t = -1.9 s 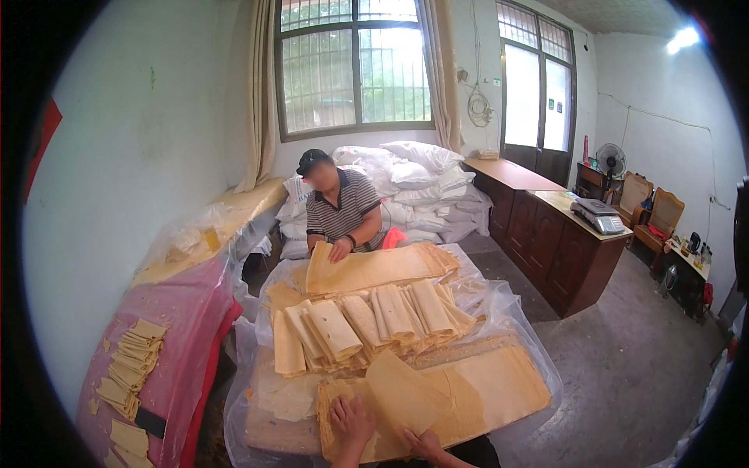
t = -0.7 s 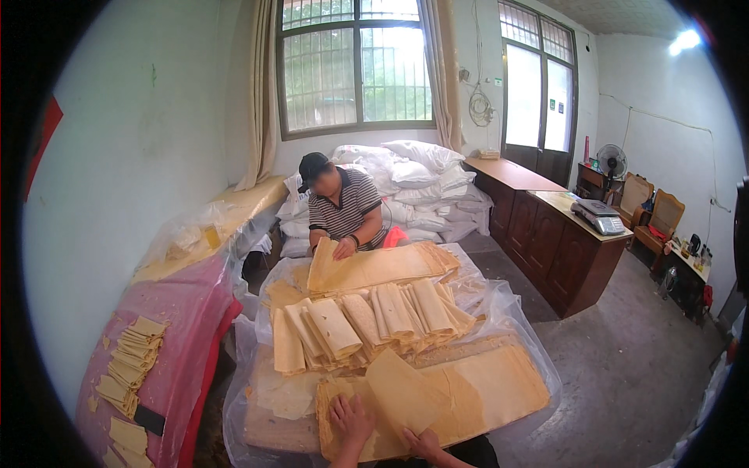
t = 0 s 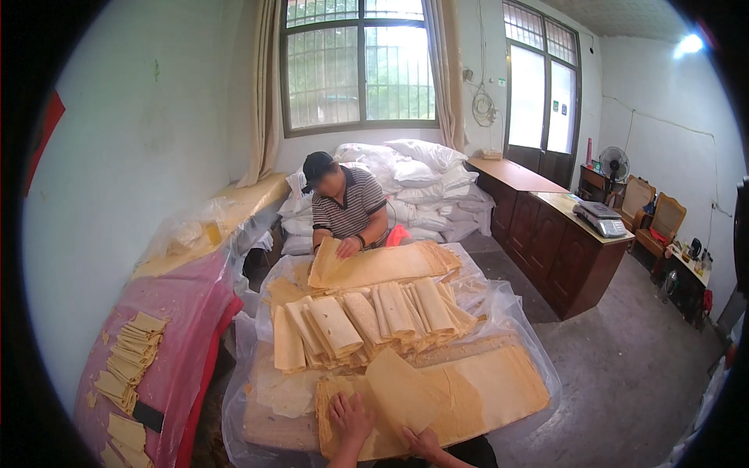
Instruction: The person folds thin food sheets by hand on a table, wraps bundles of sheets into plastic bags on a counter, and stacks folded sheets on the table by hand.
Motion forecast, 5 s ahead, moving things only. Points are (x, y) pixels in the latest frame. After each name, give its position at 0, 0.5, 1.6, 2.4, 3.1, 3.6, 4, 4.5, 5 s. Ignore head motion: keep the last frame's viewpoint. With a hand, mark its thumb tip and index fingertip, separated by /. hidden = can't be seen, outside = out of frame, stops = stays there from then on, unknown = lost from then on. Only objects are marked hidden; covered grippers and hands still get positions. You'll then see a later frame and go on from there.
left hand: (372, 412)/(356, 396) (372, 412)/(356, 396) (372, 412)/(356, 396) (372, 411)/(356, 396) (372, 410)/(357, 396) (376, 410)/(359, 396) (372, 411)/(357, 396) (387, 410)/(376, 395) (424, 419)/(421, 401)

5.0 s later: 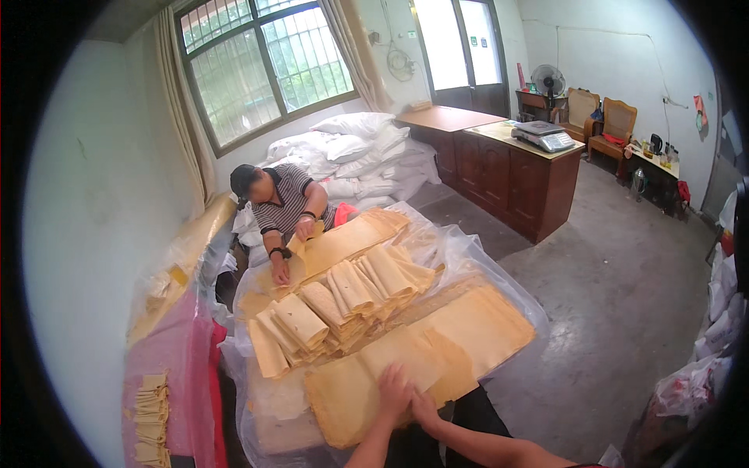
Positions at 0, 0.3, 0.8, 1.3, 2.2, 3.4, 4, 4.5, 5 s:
large thin yellow food sheet: (412, 360) (396, 362) (396, 375) (396, 371) stops
left hand: (411, 384)/(401, 368) (395, 392)/(383, 378) (369, 416)/(372, 412) (373, 416)/(365, 411) (377, 418)/(368, 411) stops
right hand: (405, 392)/(405, 385) (387, 404)/(392, 401) (398, 432)/(388, 409) (439, 405)/(425, 391) (446, 390)/(432, 380) (446, 393)/(431, 379) (443, 397)/(431, 378) unknown

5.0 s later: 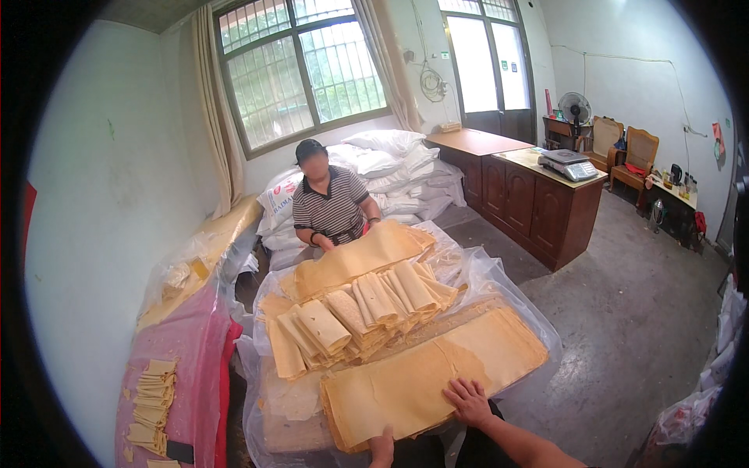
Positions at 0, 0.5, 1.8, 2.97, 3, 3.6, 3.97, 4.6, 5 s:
left hand: (390, 431)/(381, 424) (390, 425)/(386, 422) (399, 414)/(391, 402) (442, 414)/(433, 393) (444, 414)/(433, 393) (448, 420)/(435, 393) (427, 411)/(416, 393) (411, 389)/(396, 375) (404, 393)/(395, 379)
right hand: (456, 411)/(447, 391) (456, 410)/(446, 393) (455, 410)/(447, 391) (458, 413)/(457, 402) (458, 414)/(456, 404) (440, 391)/(437, 378) (434, 390)/(432, 375) stops

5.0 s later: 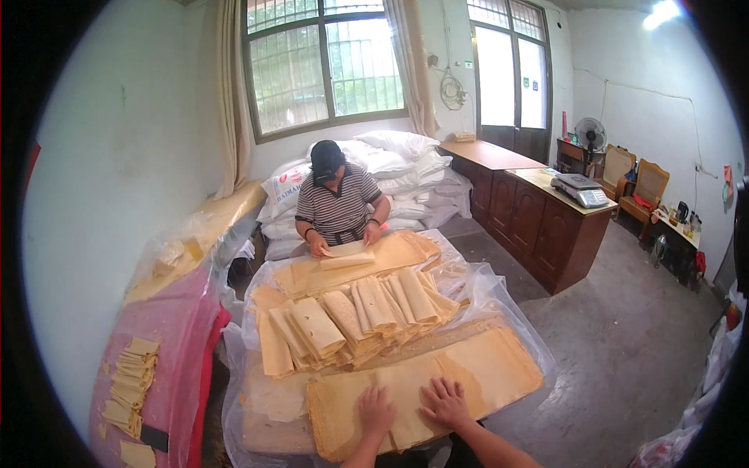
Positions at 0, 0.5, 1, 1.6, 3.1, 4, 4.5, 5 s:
folded yellow food sheet: (417, 296) (417, 296) (417, 296) (417, 296) (417, 296) (417, 296) (417, 289) (414, 335)
left hand: (394, 405)/(386, 389) (393, 405)/(386, 390) (393, 406)/(385, 390) (392, 406)/(386, 391) (392, 405)/(386, 391) (390, 393)/(377, 375) (393, 394)/(381, 375) (387, 380)/(371, 367)
right hand: (422, 409)/(426, 389) (422, 409)/(426, 389) (423, 410)/(426, 390) (422, 410)/(427, 389) (423, 410)/(426, 389) (423, 324)/(430, 309) (414, 311)/(422, 302) (436, 364)/(433, 357)

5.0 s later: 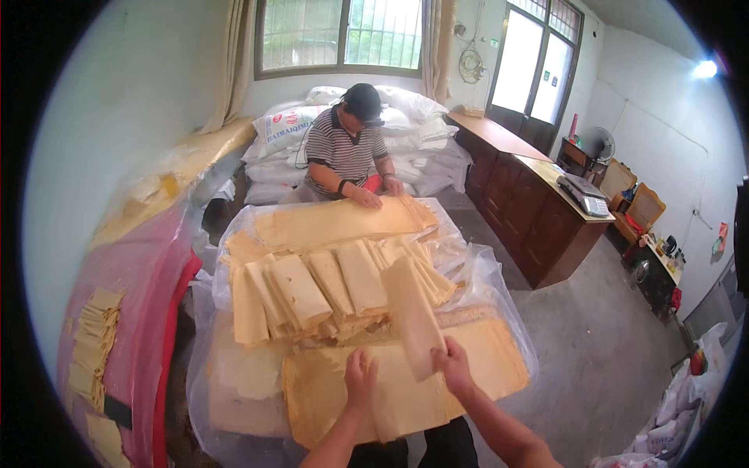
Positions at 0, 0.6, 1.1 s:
large thin yellow food sheet: (404, 392) (412, 368) (412, 368)
folded yellow food sheet: (413, 317) (395, 397) (367, 412)
left hand: (376, 363)/(359, 346) (388, 394)/(381, 378) (337, 397)/(335, 387)
right hand: (434, 353)/(430, 344) (407, 401)/(412, 388) (382, 409)/(386, 409)

